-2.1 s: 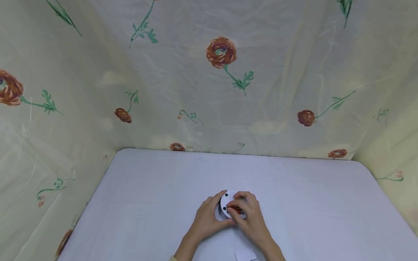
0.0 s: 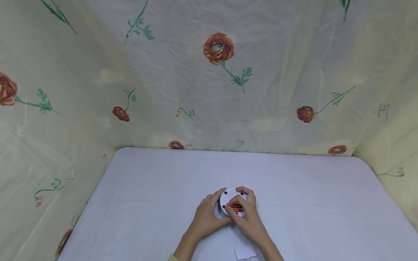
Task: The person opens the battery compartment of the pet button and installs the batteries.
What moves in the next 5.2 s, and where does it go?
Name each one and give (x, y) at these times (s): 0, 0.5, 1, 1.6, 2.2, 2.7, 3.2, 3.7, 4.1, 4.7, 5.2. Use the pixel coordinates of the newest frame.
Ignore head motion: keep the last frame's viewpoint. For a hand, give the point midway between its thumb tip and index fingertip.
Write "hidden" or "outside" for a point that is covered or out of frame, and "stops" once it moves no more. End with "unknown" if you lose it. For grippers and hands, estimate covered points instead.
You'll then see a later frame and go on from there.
right hand: (233, 201) (233, 202) (233, 202) (234, 194) (235, 193) (239, 190) (240, 190) (258, 197) (251, 227) (249, 242) (250, 245)

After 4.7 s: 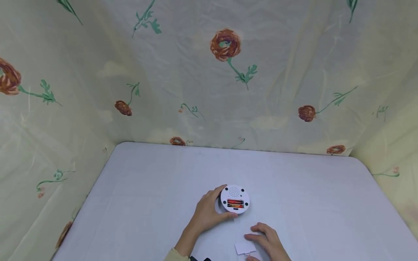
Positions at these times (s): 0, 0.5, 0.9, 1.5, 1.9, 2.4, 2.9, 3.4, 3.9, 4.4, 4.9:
white battery cover: (246, 248) (246, 249) (248, 244) (250, 234) (250, 229) (248, 222) (246, 215) (243, 208) (241, 204) (238, 203) (236, 204)
right hand: (249, 238) (250, 241) (253, 238) (255, 229) (255, 224) (253, 218) (251, 211) (249, 204) (247, 201) (245, 201) (243, 202)

